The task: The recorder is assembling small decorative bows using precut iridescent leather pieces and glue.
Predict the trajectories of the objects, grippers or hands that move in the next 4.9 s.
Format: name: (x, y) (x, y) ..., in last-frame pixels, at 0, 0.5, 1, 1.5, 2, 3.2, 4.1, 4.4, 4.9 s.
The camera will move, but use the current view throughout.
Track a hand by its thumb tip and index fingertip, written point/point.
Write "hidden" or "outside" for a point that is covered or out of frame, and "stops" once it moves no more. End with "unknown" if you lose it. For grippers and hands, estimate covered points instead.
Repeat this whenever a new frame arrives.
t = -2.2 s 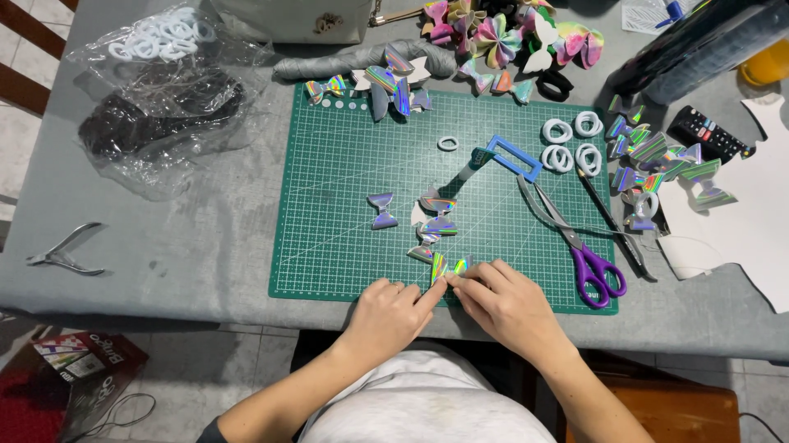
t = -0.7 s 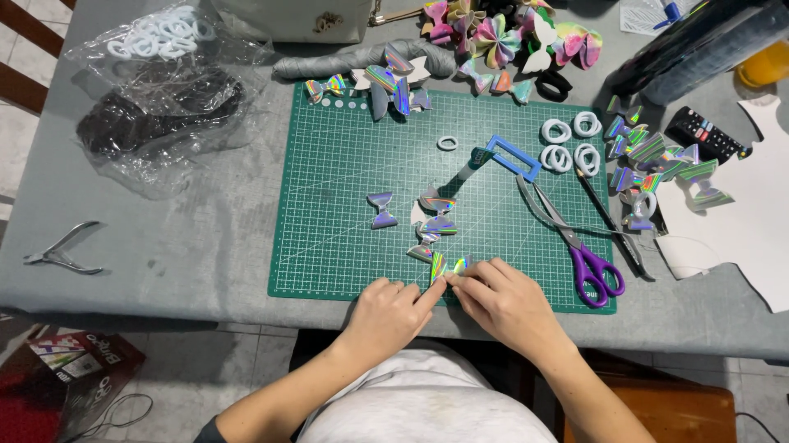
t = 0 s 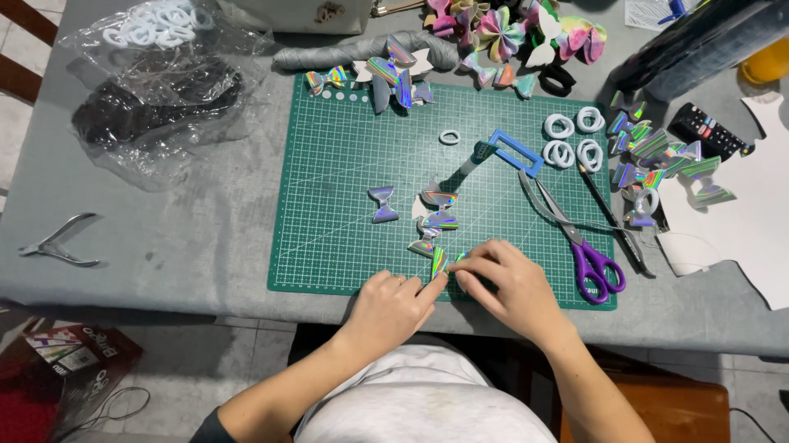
small iridescent bow loop: (425, 239) (425, 239) (422, 241) (407, 238) (429, 261) (449, 264) stops
left hand: (432, 304)/(441, 276) (423, 264)/(415, 243) (432, 255)/(417, 229) (413, 249)/(407, 229) (429, 271)/(419, 245) (439, 272)/(445, 263) (446, 271)/(447, 258) (446, 270)/(447, 259) (448, 273)/(442, 263)
right hand: (460, 277)/(457, 267) (486, 242)/(497, 238) (450, 238)/(437, 216) (449, 231)/(440, 212) (445, 268)/(443, 248) (461, 271)/(463, 252) (458, 269)/(474, 255) (461, 270)/(476, 256) (462, 274)/(470, 258)

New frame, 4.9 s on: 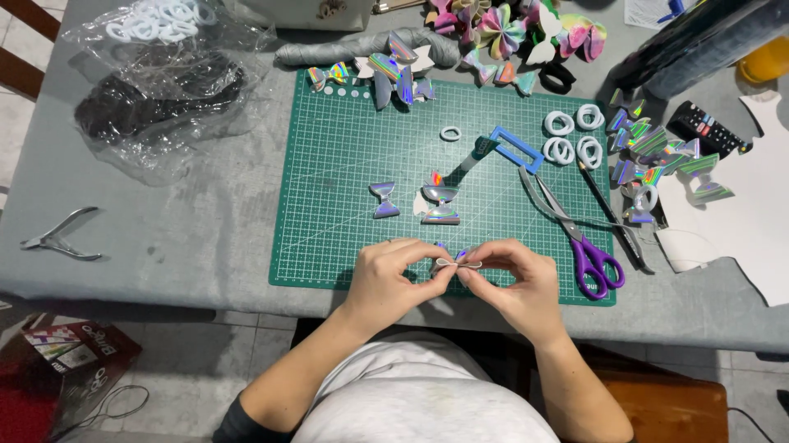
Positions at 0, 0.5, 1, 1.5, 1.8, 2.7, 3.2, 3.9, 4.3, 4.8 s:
left hand: (451, 270)/(445, 259) (452, 267)/(448, 258) (447, 271)/(444, 262) (452, 287)/(449, 276) (464, 298)/(455, 255) (450, 274)/(447, 264) (450, 279)/(451, 268) stops
right hand: (464, 271)/(473, 255) (465, 266)/(479, 254) (464, 283)/(465, 243) (480, 287)/(469, 272) (476, 286)/(478, 262) (463, 283)/(472, 273) (463, 284)/(471, 271) (468, 283)/(476, 262) stops

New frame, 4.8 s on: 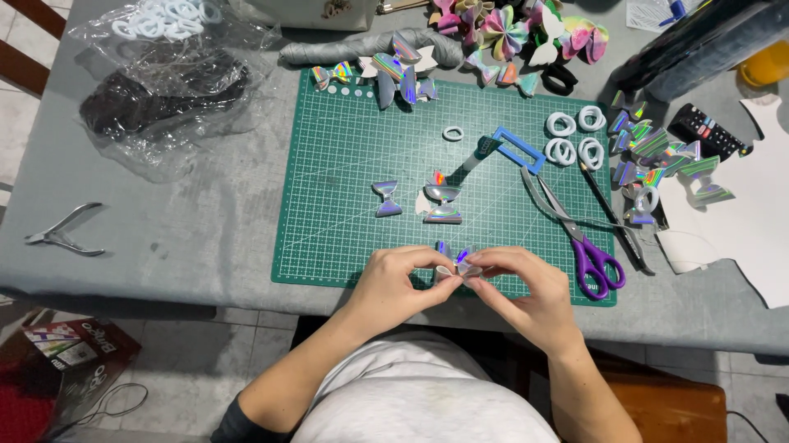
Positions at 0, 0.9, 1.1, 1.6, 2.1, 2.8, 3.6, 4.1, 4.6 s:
small iridescent bow loop: (459, 271) (436, 266) (418, 257) (413, 252) (413, 252) (413, 252) hidden hidden hidden
teal glue tube: (480, 154) (480, 154) (480, 154) (480, 154) (490, 148) (549, 199) (509, 235) (515, 233) (519, 234)
left hand: (456, 283)/(452, 269) (434, 275)/(428, 267) (421, 262)/(408, 255) (460, 200)/(445, 163) (479, 176)/(471, 157) (491, 233)/(500, 165) (487, 241)/(493, 216) (490, 237)/(491, 224) (495, 248)/(495, 226)
right hand: (472, 280)/(477, 259) (511, 237)/(517, 220) (518, 201)/(527, 183) (483, 151)/(492, 131) (491, 146)/(497, 139) (553, 195)/(552, 190) (505, 234)/(510, 222) (505, 233)/(513, 221) (516, 230)/(522, 222)

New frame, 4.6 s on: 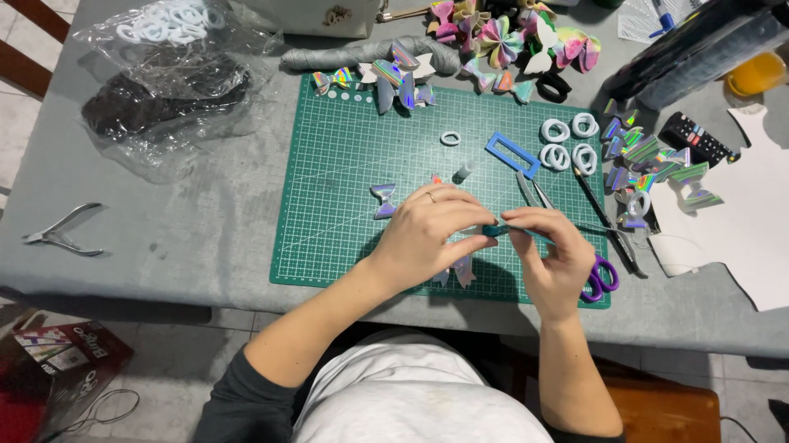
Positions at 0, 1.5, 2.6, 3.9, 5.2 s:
layered iridescent bow with tails: (454, 269) (454, 269) (454, 269) (454, 269) (442, 253)
teal glue tube: (512, 231) (521, 244) (522, 245) (554, 228) (496, 246)
left hand: (488, 246)/(489, 224) (492, 254)/(490, 227) (490, 256)/(488, 226) (453, 284)/(451, 261) (478, 334)/(456, 272)
right hand: (509, 229)/(515, 221) (504, 242)/(509, 233) (503, 243)/(511, 235) (553, 231)/(544, 223) (489, 251)/(490, 245)

